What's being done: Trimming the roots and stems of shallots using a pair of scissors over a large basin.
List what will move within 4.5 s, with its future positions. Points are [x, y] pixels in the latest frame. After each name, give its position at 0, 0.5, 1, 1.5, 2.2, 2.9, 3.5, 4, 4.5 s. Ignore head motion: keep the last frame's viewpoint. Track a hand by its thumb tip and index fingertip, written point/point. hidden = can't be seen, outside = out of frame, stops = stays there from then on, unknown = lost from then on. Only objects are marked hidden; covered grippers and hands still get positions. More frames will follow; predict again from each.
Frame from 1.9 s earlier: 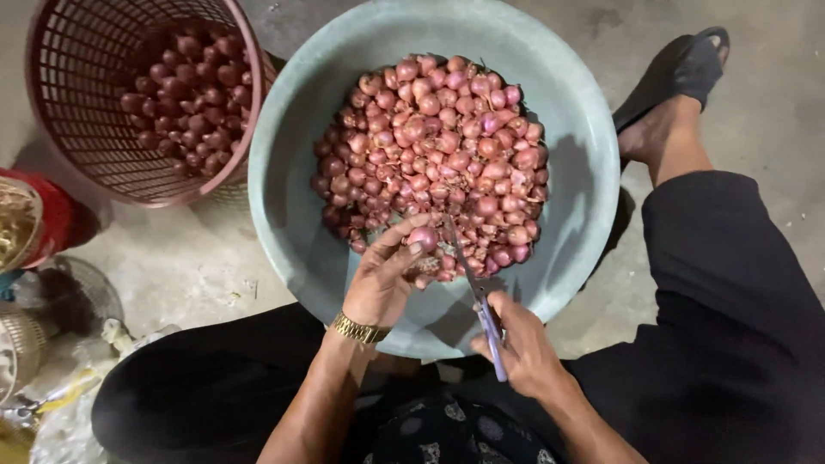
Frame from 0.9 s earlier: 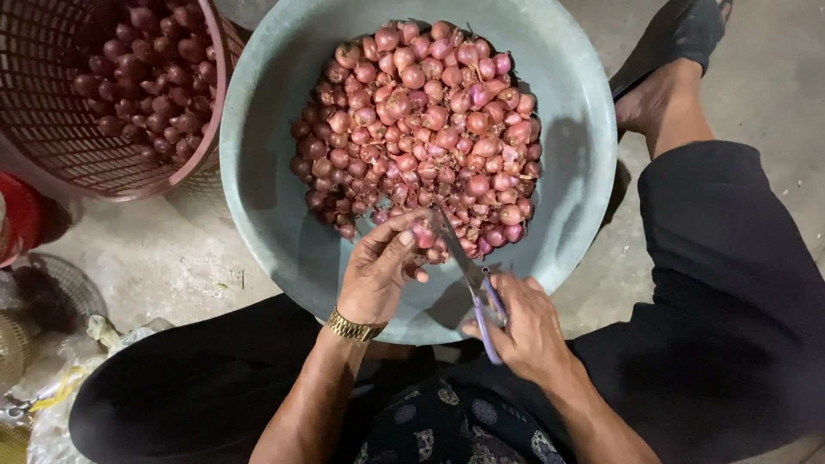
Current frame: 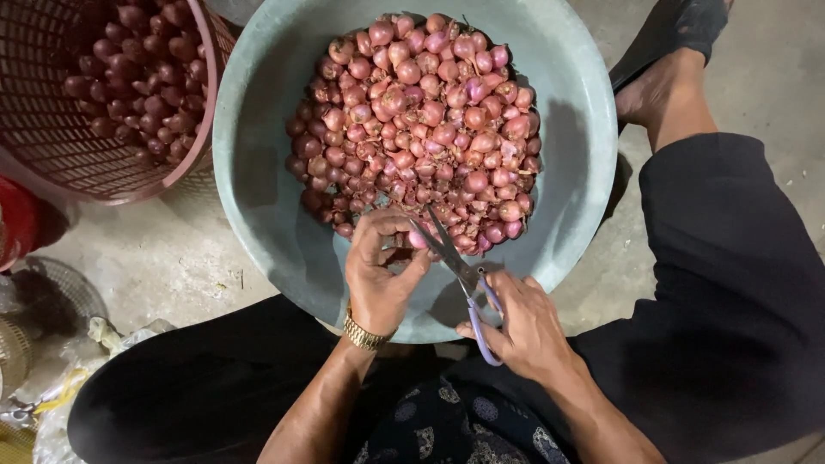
left hand: [430, 245]/[410, 225] [431, 251]/[412, 227] [394, 228]/[405, 213] [398, 229]/[397, 214] [428, 244]/[419, 218] [388, 201]/[386, 189] [388, 237]/[376, 216] [410, 241]/[408, 242] [412, 248]/[416, 218]
right hand: [455, 329]/[486, 301] [459, 323]/[483, 302] [469, 313]/[490, 309] [460, 329]/[484, 305] [453, 326]/[480, 313] [461, 298]/[478, 301] [459, 302]/[480, 300] [461, 305]/[483, 297] [455, 316]/[466, 310]

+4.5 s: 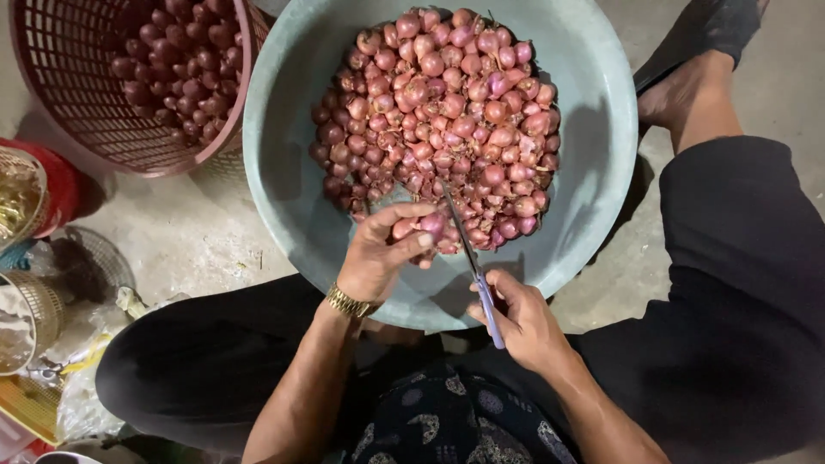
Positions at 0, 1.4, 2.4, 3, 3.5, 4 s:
small purple shallot: [433, 224] [437, 226] [444, 235] [434, 239] [420, 233] [412, 231]
round red shallot: [404, 229] [407, 235] [413, 235] [426, 220] [442, 232] [434, 227]
left hand: [427, 237]/[432, 208] [442, 239]/[425, 217] [440, 242]/[435, 225] [410, 218]/[417, 202] [440, 238]/[430, 219] [439, 236]/[429, 212]
right hand: [466, 308]/[478, 302] [470, 314]/[493, 304] [476, 312]/[496, 292] [468, 334]/[499, 303] [466, 318]/[488, 310] [469, 312]/[494, 294]

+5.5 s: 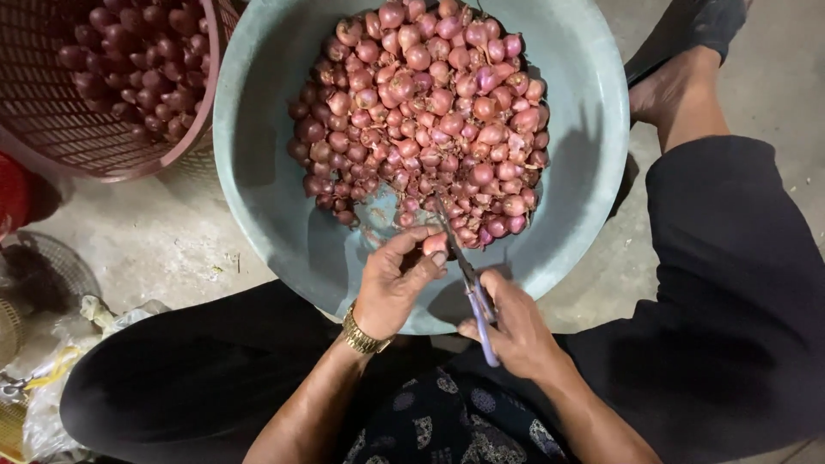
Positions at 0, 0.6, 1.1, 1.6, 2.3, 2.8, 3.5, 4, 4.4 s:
scissors with purple handles: [470, 280] [477, 276] [466, 275] [470, 276] [469, 278] [470, 277] [466, 279] [476, 275] [487, 271]
orange-red shallot: [436, 245] [435, 245] [425, 236] [419, 235] [423, 229] [432, 247] [424, 244] [423, 237] [144, 69]
left hand: [440, 262]/[441, 233] [433, 248]/[433, 227] [424, 243]/[423, 218] [433, 249]/[419, 220] [414, 243]/[417, 211] [419, 238]/[433, 218] [417, 236]/[424, 228] [411, 219]/[427, 215] [280, 132]/[283, 112]
right hand: [458, 326]/[478, 308] [467, 312]/[481, 302] [443, 333]/[483, 295] [456, 324]/[482, 299] [454, 341]/[488, 297] [461, 323]/[488, 300] [454, 333]/[489, 297] [468, 314]/[486, 298] [472, 301]/[487, 295]

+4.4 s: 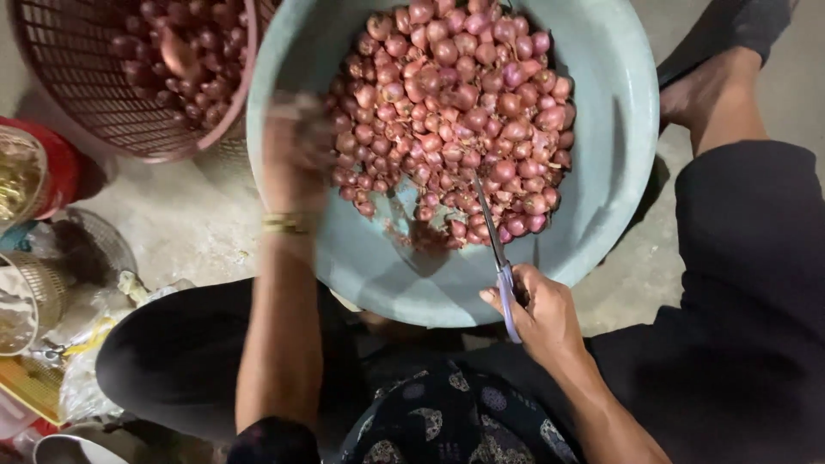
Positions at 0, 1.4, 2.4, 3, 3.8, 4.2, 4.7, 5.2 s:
scissors with purple handles: [501, 264] [490, 266] [482, 269] [488, 274] [489, 285] [499, 269] [480, 269] [481, 269]
small pink shallot: hidden [423, 217] [448, 240] [462, 251] [449, 231] hidden hidden hidden
small red shallot: hidden hidden hidden hidden hidden hidden [406, 205] [441, 233]
left hand: [302, 119]/[306, 100] [418, 204]/[436, 176] [444, 235]/[441, 215] [464, 261]/[459, 240] [443, 235]/[441, 217] [361, 177]/[360, 179] [405, 211]/[407, 170] [441, 247]/[438, 218]
right hand: [485, 294]/[500, 289] [475, 301]/[491, 289] [460, 330]/[496, 293] [474, 309]/[497, 300] [474, 325]/[492, 306] [492, 304]/[493, 305] [478, 312]/[481, 301] [458, 337]/[492, 296]

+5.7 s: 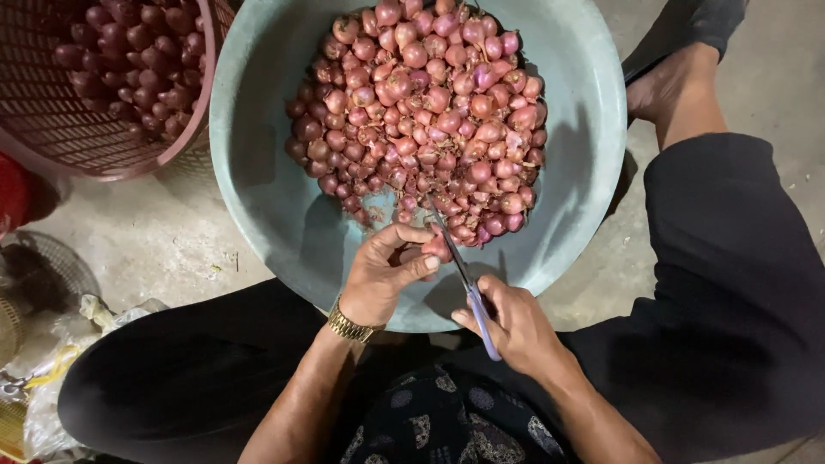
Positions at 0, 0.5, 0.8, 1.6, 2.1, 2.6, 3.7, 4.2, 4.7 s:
scissors with purple handles: [468, 284] [474, 279] [461, 275] [479, 278] [585, 203] [613, 118] [468, 272] [462, 271] [472, 265]
small red shallot: [436, 249] [417, 229] [422, 229] [409, 215] hidden hidden hidden hidden hidden
pink-red shallot: hidden hidden hidden hidden hidden hidden [405, 204] [420, 234] [411, 230]
left hand: [435, 266]/[431, 242] [403, 235]/[412, 205] [405, 236]/[407, 217] [388, 208]/[395, 196] [261, 167]/[215, 157] [280, 219]/[260, 194] [410, 216]/[414, 188] [422, 249]/[426, 229] [413, 239]/[417, 212]
right hand: [456, 317]/[478, 314] [458, 327]/[477, 298] [445, 335]/[477, 286] [463, 307]/[483, 296] [551, 212]/[560, 220] [590, 117]/[589, 142] [455, 317]/[473, 295] [455, 317]/[472, 302] [460, 304]/[475, 293]

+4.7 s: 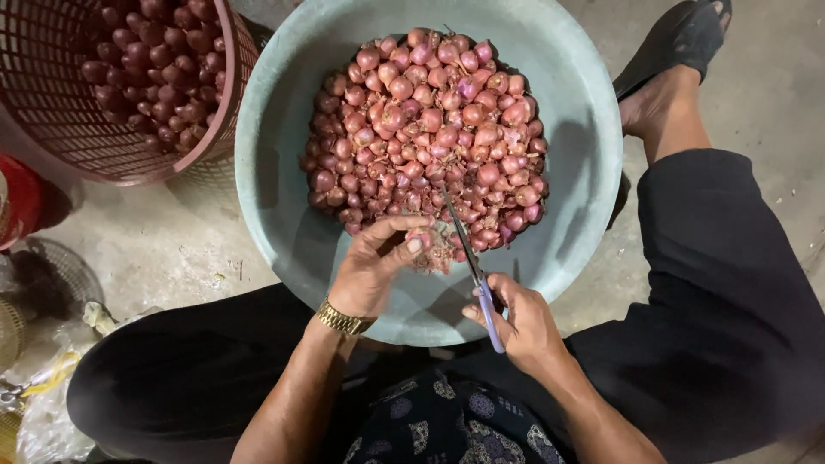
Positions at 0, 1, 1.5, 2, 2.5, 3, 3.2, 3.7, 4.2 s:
scissors with purple handles: [477, 275] [469, 281] [466, 282] [505, 261] [513, 247] [487, 260] [472, 275] [457, 285] [464, 291]
pink-red shallot: [419, 238] [423, 239] [424, 237] [182, 106] hidden hidden hidden hidden hidden
small purple shallot: hidden hidden hidden hidden hidden [420, 212] [414, 241] [402, 236] [421, 246]
left hand: [421, 247]/[425, 222] [422, 249]/[423, 225] [441, 258]/[432, 221] [366, 187]/[356, 170] [428, 235]/[428, 223] [426, 207]/[430, 205] [409, 236]/[413, 221] [400, 246]/[401, 216] [416, 252]/[422, 229]
right hand: [466, 312]/[480, 303] [459, 334]/[472, 308] [471, 318]/[463, 318] [503, 277]/[484, 295] [505, 269]/[492, 285] [474, 290]/[477, 300] [464, 305]/[468, 308] [446, 342]/[466, 306] [461, 326]/[466, 316]

